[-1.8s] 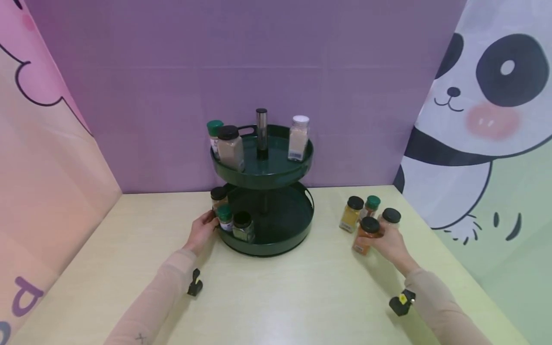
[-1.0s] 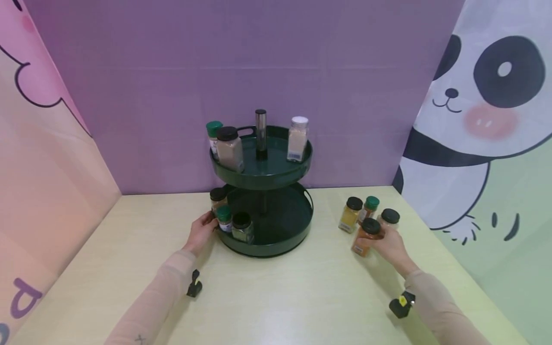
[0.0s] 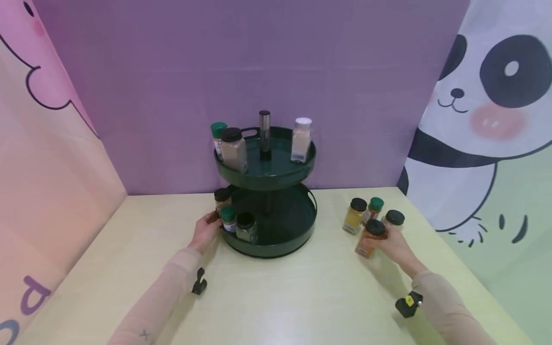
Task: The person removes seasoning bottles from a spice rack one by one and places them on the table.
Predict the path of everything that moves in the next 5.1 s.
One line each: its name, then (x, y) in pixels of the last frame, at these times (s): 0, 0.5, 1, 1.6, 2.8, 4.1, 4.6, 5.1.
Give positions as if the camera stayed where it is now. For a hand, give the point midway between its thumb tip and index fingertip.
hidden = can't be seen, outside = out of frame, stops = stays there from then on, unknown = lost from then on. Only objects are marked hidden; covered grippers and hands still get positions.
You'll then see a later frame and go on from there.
left hand: (219, 215) (219, 216) (213, 219) (213, 225) (213, 225) (224, 198) stops
right hand: (369, 231) (372, 213) (346, 200) (323, 201) (313, 212) stops

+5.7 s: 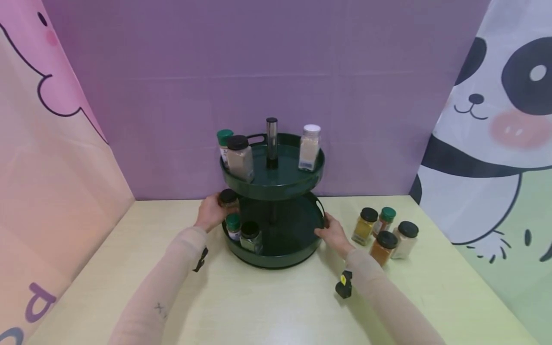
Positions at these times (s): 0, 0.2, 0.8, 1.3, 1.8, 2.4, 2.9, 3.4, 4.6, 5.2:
black-lidded jar of brown spice: (230, 203) (230, 201) (227, 196) (220, 196) (211, 196) (194, 198) (181, 206) (176, 211) (172, 221) (170, 223)
left hand: (234, 204) (234, 202) (231, 196) (224, 195) (214, 193) (197, 195) (184, 203) (178, 207) (175, 218) (173, 219)

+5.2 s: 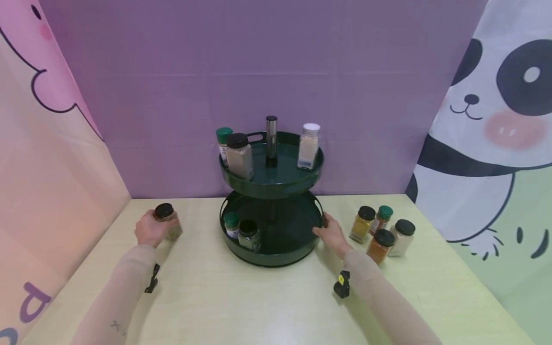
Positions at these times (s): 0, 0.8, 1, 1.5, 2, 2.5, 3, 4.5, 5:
left hand: (171, 218) (170, 218) (170, 218) (169, 215) (168, 203) (174, 196) (199, 198) (235, 221) (238, 226)

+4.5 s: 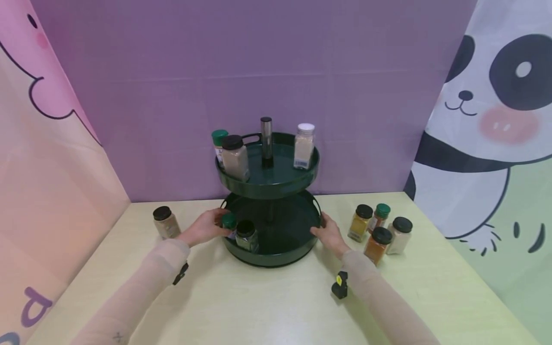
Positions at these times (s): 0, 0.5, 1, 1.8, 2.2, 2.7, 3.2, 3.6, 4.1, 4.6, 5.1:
small green-capped bottle with white label: (229, 226) (230, 226) (229, 226) (227, 217) (222, 209) (215, 208) (205, 209) (197, 213) (192, 219) (190, 226) (189, 229)
left hand: (233, 222) (236, 227) (236, 227) (231, 212) (227, 204) (219, 202) (210, 202) (201, 206) (196, 213) (194, 220) (193, 222)

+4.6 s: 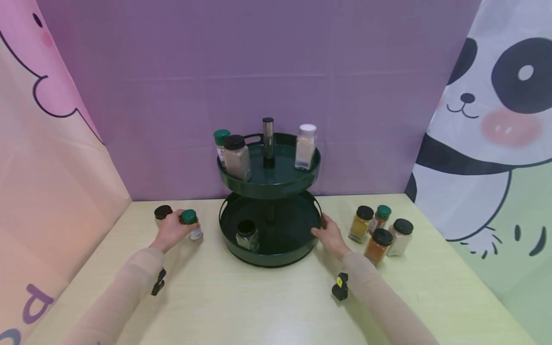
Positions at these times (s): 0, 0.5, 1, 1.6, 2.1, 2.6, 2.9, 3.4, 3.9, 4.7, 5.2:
left hand: (195, 219) (194, 221) (194, 223) (194, 223) (194, 224) (194, 218) (195, 206) (221, 204) (247, 225) (254, 230) (254, 231)

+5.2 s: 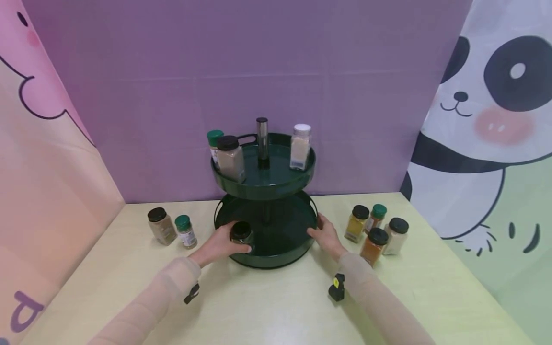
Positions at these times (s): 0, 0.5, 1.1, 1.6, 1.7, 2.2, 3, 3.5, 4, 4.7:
black-lidded jar of dark green herbs: (242, 237) (242, 236) (243, 236) (242, 233) (242, 233) (241, 232) (233, 227) (228, 226) (219, 227) (211, 229)
left hand: (250, 232) (249, 233) (249, 232) (248, 229) (248, 229) (247, 226) (241, 221) (236, 219) (228, 220) (218, 222)

